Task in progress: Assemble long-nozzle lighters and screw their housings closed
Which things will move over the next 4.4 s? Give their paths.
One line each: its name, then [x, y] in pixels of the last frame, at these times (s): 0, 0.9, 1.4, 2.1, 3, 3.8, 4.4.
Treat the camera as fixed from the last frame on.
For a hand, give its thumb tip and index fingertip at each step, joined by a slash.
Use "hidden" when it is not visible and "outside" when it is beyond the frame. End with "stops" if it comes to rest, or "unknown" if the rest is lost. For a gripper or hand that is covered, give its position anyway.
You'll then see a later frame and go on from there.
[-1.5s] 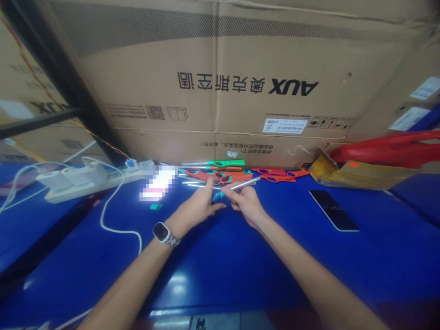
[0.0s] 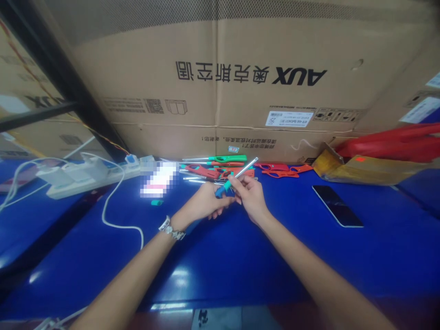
blue long-nozzle lighter: [227, 186] [223, 189] [224, 188] [224, 186] [211, 193] [218, 177] [216, 174]
left hand: [235, 201]/[226, 206] [228, 204]/[224, 208] [231, 199]/[225, 205] [233, 191]/[230, 199] [210, 160]/[220, 170] [214, 153]/[218, 170] [213, 161]/[222, 172]
right hand: [230, 176]/[235, 188] [222, 180]/[226, 185] [225, 181]/[219, 192] [225, 178]/[231, 185] [208, 203]/[222, 196] unknown

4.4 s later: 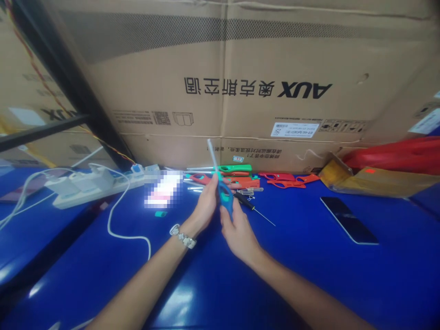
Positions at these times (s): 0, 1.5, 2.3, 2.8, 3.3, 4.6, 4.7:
blue long-nozzle lighter: [222, 185] [239, 194] [243, 200] stops
left hand: [219, 173]/[228, 184] [235, 210]/[230, 219] [238, 212]/[237, 212] [230, 210]/[226, 211] [227, 210]/[226, 208] [235, 208]/[237, 202] [236, 208]/[236, 203]
right hand: [222, 208]/[221, 196] [229, 204]/[231, 202] [248, 187]/[254, 196] [246, 185]/[249, 207] [245, 186]/[249, 209] [243, 192]/[245, 205] unknown

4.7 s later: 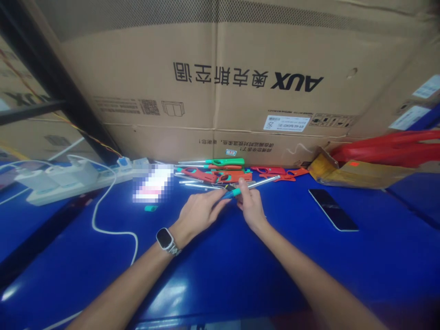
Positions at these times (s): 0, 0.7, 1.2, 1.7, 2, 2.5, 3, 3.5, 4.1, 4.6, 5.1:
blue long-nozzle lighter: [234, 192] [233, 195] [228, 189] [229, 200] [230, 204] [223, 201] [224, 199] [225, 200] [225, 201] [227, 204] [226, 199]
left hand: [228, 201]/[229, 196] [229, 204]/[227, 202] [222, 198]/[219, 195] [223, 207]/[224, 195] [221, 210]/[217, 206] [217, 207]/[216, 204] [204, 202]/[204, 201] [204, 204]/[211, 200] [204, 204]/[211, 201] [208, 207]/[214, 202] [209, 203]/[212, 200]

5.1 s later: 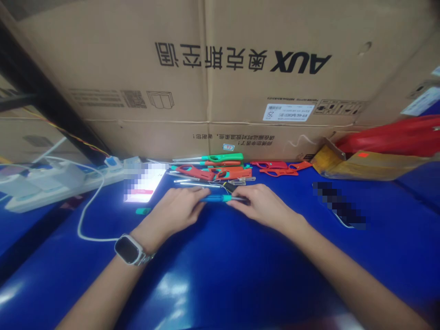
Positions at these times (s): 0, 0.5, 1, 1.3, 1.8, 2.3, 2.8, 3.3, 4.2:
blue long-nozzle lighter: [224, 198] [226, 203] [227, 206] [225, 207] [225, 202] [219, 207] [218, 208] [211, 187] [216, 188]
left hand: [205, 204]/[209, 200] [219, 209]/[221, 202] [221, 211]/[218, 209] [218, 214]/[212, 213] [217, 214]/[214, 208] [213, 219]/[205, 221] [214, 217]/[205, 220] [216, 194]/[205, 203] [209, 171]/[215, 177]
right hand: [228, 204]/[229, 199] [236, 207]/[231, 204] [230, 211]/[227, 205] [227, 211]/[225, 206] [228, 205]/[226, 197] [224, 212]/[230, 213] [220, 211]/[222, 213] [235, 202]/[233, 198] [220, 209]/[225, 194]

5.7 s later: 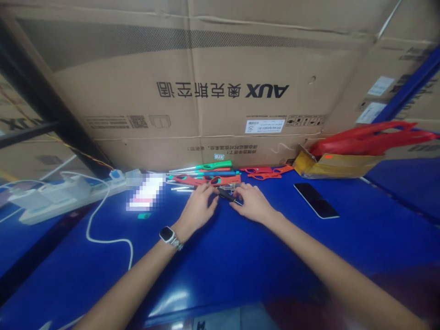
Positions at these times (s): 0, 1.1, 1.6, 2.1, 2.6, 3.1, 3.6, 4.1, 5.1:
orange-red lighter housing half: [265, 176] [265, 176] [263, 176] [218, 198] [207, 208] [217, 206] [207, 208] stops
orange-red lighter housing half: [283, 170] [283, 170] [283, 170] hidden hidden hidden [249, 210] [252, 198] [252, 198]
metal nozzle with wired lighter mechanism: hidden hidden hidden hidden [212, 190] [212, 190] [212, 190] [211, 182] [215, 175]
left hand: [217, 196]/[220, 194] [253, 177]/[256, 176] [252, 177]/[252, 181] [205, 206]/[207, 207] [193, 220]/[200, 210] [219, 210]/[221, 203] [198, 186]/[204, 184] [202, 177]/[203, 177] [203, 178]/[205, 176]
right hand: [231, 203]/[235, 199] [269, 183]/[265, 177] [264, 186]/[263, 177] [229, 200]/[232, 201] [242, 200]/[229, 193] [243, 187]/[235, 184] [245, 196]/[235, 189] [225, 188]/[226, 187] [232, 191]/[225, 181]

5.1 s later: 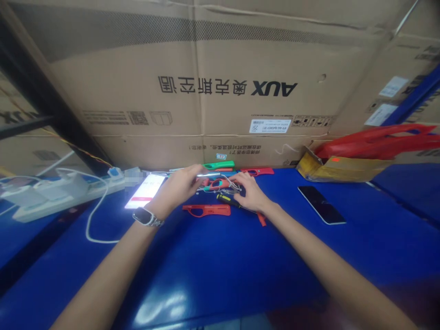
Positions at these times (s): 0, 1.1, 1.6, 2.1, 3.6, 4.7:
metal nozzle with wired lighter mechanism: [217, 176] [203, 192] [204, 197] [213, 197] [200, 202] [205, 207]
left hand: [205, 178]/[206, 177] [183, 197]/[186, 196] [185, 206]/[189, 203] [213, 195]/[216, 192] [184, 208]/[193, 203] [202, 210]/[205, 208]
right hand: [234, 193]/[227, 182] [225, 195]/[222, 192] [220, 203]/[217, 191] [219, 205]/[214, 194] [216, 209]/[217, 209] [216, 213]/[212, 213]

